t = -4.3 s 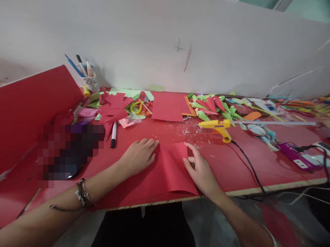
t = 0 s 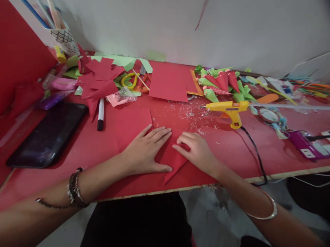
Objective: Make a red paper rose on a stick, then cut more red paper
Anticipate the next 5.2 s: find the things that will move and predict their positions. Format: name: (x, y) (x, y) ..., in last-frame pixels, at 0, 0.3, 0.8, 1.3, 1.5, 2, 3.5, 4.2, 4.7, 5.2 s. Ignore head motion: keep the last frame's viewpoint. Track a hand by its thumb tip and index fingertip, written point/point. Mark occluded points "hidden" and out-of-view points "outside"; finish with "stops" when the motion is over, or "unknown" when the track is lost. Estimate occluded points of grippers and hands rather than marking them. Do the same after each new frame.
left hand: (172, 171)/(173, 133) (173, 173)/(173, 133) (170, 178)/(170, 134) (168, 180)/(176, 148) (168, 182)/(177, 157) (166, 183)/(178, 159) (149, 203)/(173, 180) (145, 206)/(169, 189) (172, 175)/(170, 173) (169, 180)/(174, 158)
right hand: (173, 145)/(179, 148) (173, 144)/(178, 147) (172, 144)/(179, 148) (175, 142)/(179, 147) (175, 142)/(179, 147) (180, 144)/(181, 141) (182, 145)/(186, 150) stops

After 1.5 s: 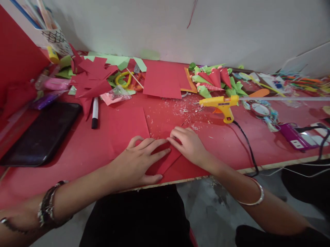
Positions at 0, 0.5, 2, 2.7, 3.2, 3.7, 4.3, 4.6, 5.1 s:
red paper sheet with diagonal crease: (167, 155) (168, 154) (170, 146) (170, 146) (170, 145) (169, 151) (167, 153) (170, 151) (171, 149)
left hand: (162, 176)/(171, 151) (160, 177)/(172, 153) (144, 196)/(167, 174) (140, 199)/(163, 182) (165, 169)/(164, 167) (163, 174)/(168, 153) (160, 181)/(169, 152) (159, 181)/(168, 152) (157, 178)/(168, 152)
right hand: (169, 138)/(173, 143) (174, 140)/(175, 137) (176, 140)/(180, 146) (176, 140)/(180, 145) (175, 140)/(180, 145) (175, 140)/(178, 144) (176, 140)/(175, 141) (180, 165)/(170, 160) (182, 176)/(175, 161)

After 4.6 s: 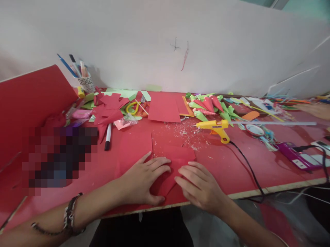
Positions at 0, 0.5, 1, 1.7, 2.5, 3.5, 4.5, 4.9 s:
red paper sheet with diagonal crease: (173, 172) (174, 170) (178, 171) (172, 164) stops
small red paper strip: hidden hidden hidden hidden (105, 103) (111, 96) (181, 153) (171, 150)
left hand: (163, 202)/(171, 172) (162, 199)/(171, 172) (160, 201)/(173, 164) (120, 108)/(114, 104) (113, 101)/(106, 102) (114, 87)/(110, 87) (169, 173)/(171, 163) (164, 178)/(171, 168)
right hand: (183, 185)/(173, 181) (186, 197)/(178, 181) (196, 176)/(192, 164) (198, 177)/(191, 163) (199, 176)/(191, 163) (199, 177)/(190, 163) (197, 173)/(195, 157) (181, 158)/(174, 148)

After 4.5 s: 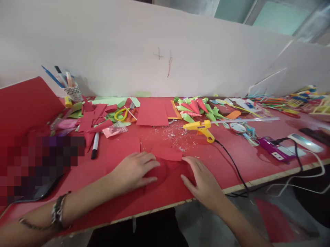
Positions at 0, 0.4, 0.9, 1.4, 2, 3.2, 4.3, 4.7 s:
red paper sheet with diagonal crease: (163, 169) (161, 169) (165, 166) (164, 164) (152, 157) (132, 151) (152, 152) (148, 152)
small red paper strip: (168, 156) (159, 153) (164, 152) (160, 151) (151, 150) (130, 142) (171, 151) (167, 152)
left hand: (156, 176)/(159, 166) (152, 182)/(160, 171) (153, 182)/(160, 171) (152, 190)/(160, 172) (151, 199)/(159, 172) (131, 145)/(132, 148) (134, 149)/(139, 134) (125, 138)/(116, 152)
right hand: (184, 174)/(182, 158) (169, 161)/(162, 151) (172, 157)/(167, 148) (168, 147)/(165, 149) (159, 158)/(150, 148) (130, 151)/(125, 133) (172, 146)/(169, 136) (174, 142)/(165, 129)

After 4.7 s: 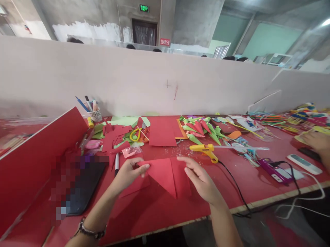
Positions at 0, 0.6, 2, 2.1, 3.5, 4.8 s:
red paper sheet with diagonal crease: (165, 175) (160, 179) (164, 183) (164, 182) (160, 189) (163, 192)
small red paper strip: (181, 177) (159, 181) (164, 187) (164, 186) (164, 186) (170, 187)
left hand: (149, 164)/(142, 175) (154, 189)/(156, 169) (155, 190)/(149, 196) (155, 189)/(149, 195) (149, 216)/(155, 193) (146, 212)/(153, 186)
right hand: (187, 169)/(179, 157) (172, 188)/(169, 189) (169, 188)/(171, 187) (170, 188)/(171, 186) (160, 192)/(166, 174) (171, 185)/(162, 183)

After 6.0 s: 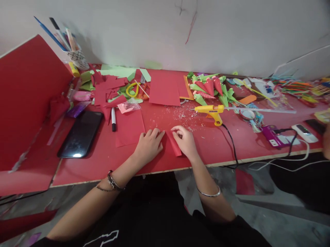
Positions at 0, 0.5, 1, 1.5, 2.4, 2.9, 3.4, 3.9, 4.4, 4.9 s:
red paper sheet with diagonal crease: (166, 144) (168, 145) (171, 146) (172, 148) (173, 150) (172, 153) (157, 147) (157, 147) (159, 147) (162, 159)
small red paper strip: (174, 143) (173, 144) (175, 145) (176, 143) (181, 143) (193, 147) (165, 125) (110, 79) (113, 87) (113, 87)
left hand: (160, 142)/(164, 132) (161, 142)/(166, 133) (164, 146)/(167, 135) (165, 150)/(167, 137) (166, 150)/(168, 137) (167, 150)/(168, 137) (158, 137)/(158, 144) (111, 87)/(106, 80) (129, 121)/(149, 112) (148, 154)/(161, 145)
right hand: (175, 132)/(172, 132) (174, 135)/(170, 135) (178, 136)/(176, 132) (178, 143)/(178, 132) (183, 147)/(180, 145) (194, 151)/(191, 150) (169, 138)/(167, 137) (155, 145)/(160, 122) (162, 144)/(154, 137) (169, 153)/(163, 158)

